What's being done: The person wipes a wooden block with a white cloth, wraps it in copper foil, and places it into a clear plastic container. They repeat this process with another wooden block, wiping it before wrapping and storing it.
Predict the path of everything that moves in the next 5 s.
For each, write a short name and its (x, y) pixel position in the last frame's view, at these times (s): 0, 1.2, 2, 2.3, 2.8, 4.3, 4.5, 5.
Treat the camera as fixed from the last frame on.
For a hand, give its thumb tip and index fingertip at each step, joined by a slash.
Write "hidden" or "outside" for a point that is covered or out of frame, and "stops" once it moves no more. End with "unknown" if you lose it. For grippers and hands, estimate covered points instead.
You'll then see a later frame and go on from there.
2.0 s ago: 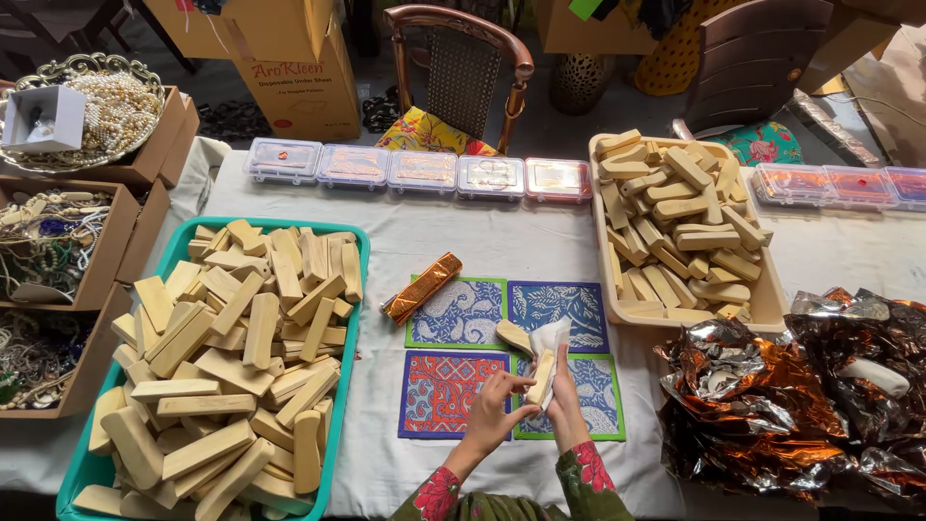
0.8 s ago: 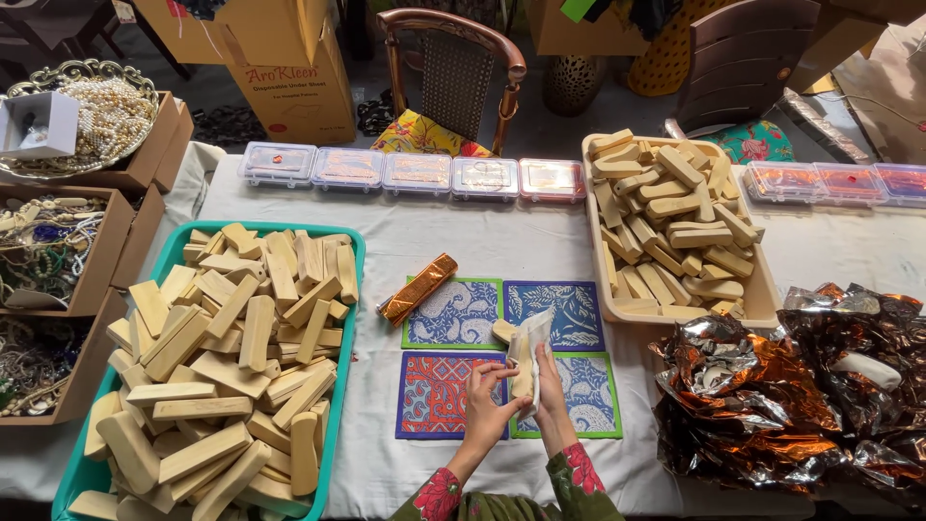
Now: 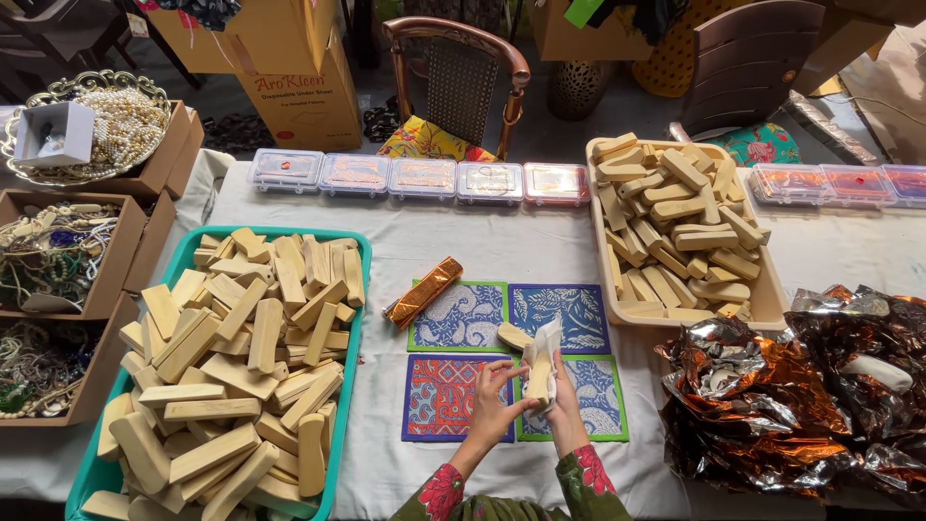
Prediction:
pale wooden block: (538, 379) (542, 377) (552, 386) (527, 364) (561, 358) hidden (498, 340) (498, 340)
pale wooden block: (515, 337) (515, 337) (515, 337) (515, 337) (529, 349) (503, 349) (530, 364) (496, 354)
white cloth: (546, 349) (548, 343) (557, 350) (533, 377) (571, 382) (527, 370) (555, 357) (514, 371)
left hand: (536, 404)/(524, 369) (538, 397)/(525, 377) (542, 409)/(538, 385) (530, 392)/(501, 351) (519, 365)/(529, 334) (512, 368)/(478, 316) (514, 368)/(518, 352) (505, 379)/(485, 332)
right hand: (558, 350)/(531, 348) (559, 353)/(539, 348) (574, 356)/(554, 352) (543, 360)/(524, 357) (586, 369)/(573, 364) (531, 356)/(518, 352) (567, 347)/(555, 342) (513, 363)/(503, 357)

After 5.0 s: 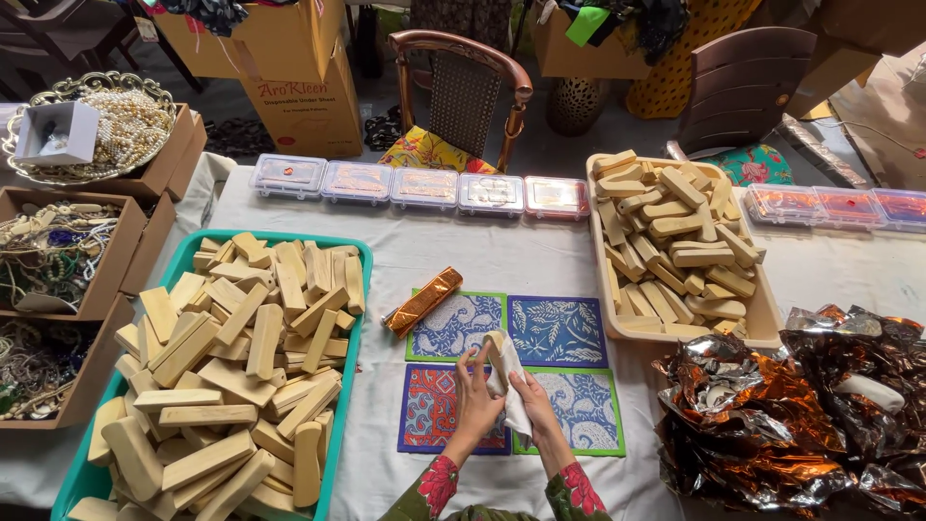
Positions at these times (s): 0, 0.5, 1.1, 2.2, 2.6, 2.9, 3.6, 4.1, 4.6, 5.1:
pale wooden block: (499, 348) (499, 348) (499, 348) (499, 348) (499, 348) (499, 348) (499, 348) (504, 357) (503, 376) (518, 378)
pale wooden block: (496, 363) (527, 381) (510, 359) (531, 381) (503, 376) (535, 388) (500, 376) (484, 379) (455, 357) (516, 369)
white cloth: (514, 381) (552, 351) (519, 375) (529, 352) (526, 385) (551, 355) (621, 316) (626, 325) stops
left hand: (505, 388)/(486, 341) (524, 390)/(509, 378) (514, 389)/(481, 352) (546, 417)/(516, 383) (520, 395)/(477, 343) (531, 398)/(521, 377) (495, 395)/(491, 385) (469, 381)/(473, 386) (459, 372)/(446, 361) (499, 388)/(508, 361)
right hand: (513, 372)/(503, 366) (562, 354)/(556, 350) (527, 366)/(520, 353) (549, 364)/(524, 361) (528, 372)/(515, 376) (572, 356)/(562, 353) (597, 317)/(627, 304) (497, 381)/(516, 351) (528, 385)/(518, 359) (535, 376)/(544, 351)

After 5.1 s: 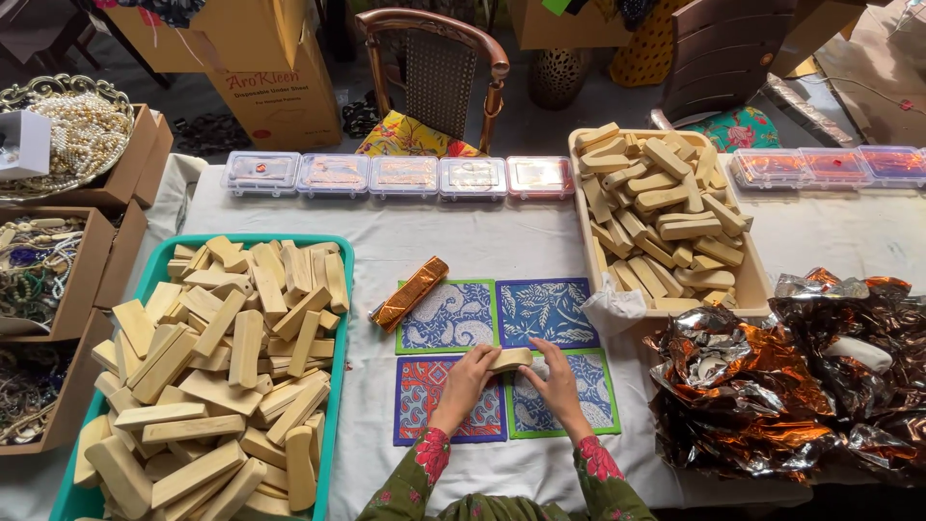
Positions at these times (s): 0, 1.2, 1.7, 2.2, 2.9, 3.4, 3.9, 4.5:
copper and silver foil sheet: hidden hidden hidden (749, 356) (651, 295) (516, 346) (500, 350) (485, 346)
left hand: (492, 376)/(499, 349) (483, 375)/(487, 344) (478, 376)/(463, 347) (467, 377)/(456, 355) (478, 368)/(469, 351) (472, 357)/(471, 344) (496, 370)/(444, 338) (507, 391)/(515, 363)
right hand: (527, 362)/(536, 337) (524, 373)/(514, 345) (746, 314)/(780, 302) (776, 360)/(781, 346) (605, 333)/(611, 320) (538, 348)/(540, 336) (575, 362)/(570, 364) (557, 367)/(547, 362)

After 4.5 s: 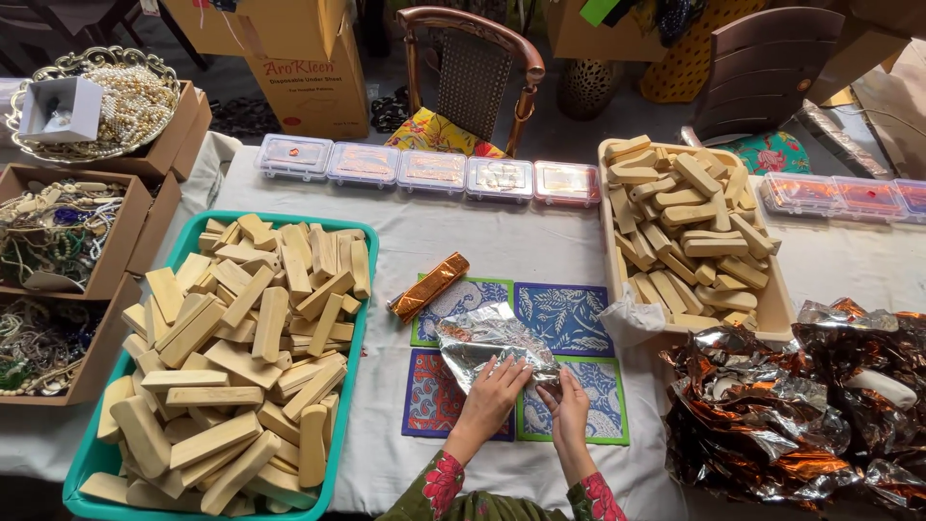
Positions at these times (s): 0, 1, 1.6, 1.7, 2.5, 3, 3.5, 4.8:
pale wooden block: hidden hidden (534, 353) (514, 358) (509, 375) stops
pale wooden block: hidden (519, 367) (542, 347) (522, 351) (511, 364) stops
copper and silver foil sheet: (496, 346) (489, 319) (507, 329) stops
left hand: (517, 392)/(527, 365) (505, 366)/(513, 346) (509, 383)/(520, 371) (510, 387)/(519, 377) (520, 445)/(517, 403) (500, 387)/(503, 351) (498, 386)/(502, 346) (499, 390)/(500, 364)
right hand: (567, 372)/(557, 367) (527, 377)/(527, 359) (548, 363)/(548, 337) (526, 370)/(524, 346) (517, 378)/(518, 354) (517, 379)/(513, 359) (516, 406)/(520, 353) (527, 393)/(524, 354)

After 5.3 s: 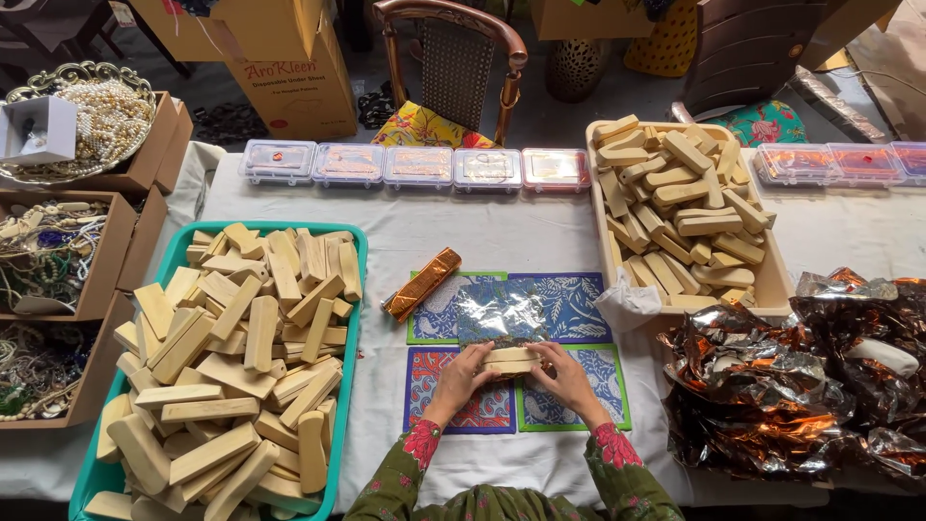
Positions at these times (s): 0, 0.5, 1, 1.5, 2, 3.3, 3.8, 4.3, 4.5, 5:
left hand: (497, 372)/(493, 342) (508, 389)/(497, 339) (491, 378)/(498, 354) (496, 361)/(496, 352) (492, 361)/(491, 357) (513, 379)/(512, 355) (509, 386)/(510, 356) (496, 376)/(508, 348) (496, 375)/(509, 348) (494, 369)/(503, 336)
right hand: (533, 369)/(527, 347) (523, 397)/(528, 343) (536, 376)/(531, 349) (531, 355)/(528, 348) (528, 357)/(531, 355) (527, 356)/(527, 355) (524, 383)/(517, 346) (523, 379)/(517, 340) (523, 379)/(514, 339) (524, 367)/(514, 335)

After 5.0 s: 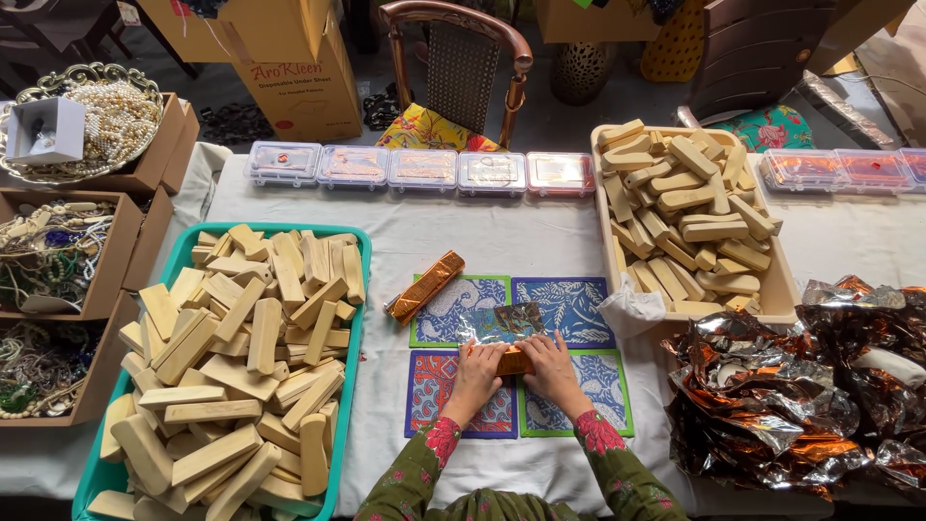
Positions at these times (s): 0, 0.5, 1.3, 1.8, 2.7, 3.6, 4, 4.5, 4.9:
copper and silver foil sheet: (502, 343) (500, 345) (496, 346) (500, 349) (503, 355) (508, 357) (509, 355) (517, 361) (525, 356)
left hand: (497, 375)/(506, 342) (494, 375)/(501, 346) (474, 333)/(450, 321) (491, 347)/(478, 327) (483, 352)/(482, 343) (499, 374)/(503, 350) (501, 365)/(505, 350) (512, 374)/(506, 352) (506, 377)/(504, 349)
right hand: (527, 372)/(517, 340) (527, 373)/(518, 344) (527, 372)/(520, 341) (528, 370)/(524, 336) (534, 349)/(536, 345) (532, 360)/(530, 355) (530, 369)/(528, 350) (534, 358)/(529, 349) (548, 332)/(562, 311)

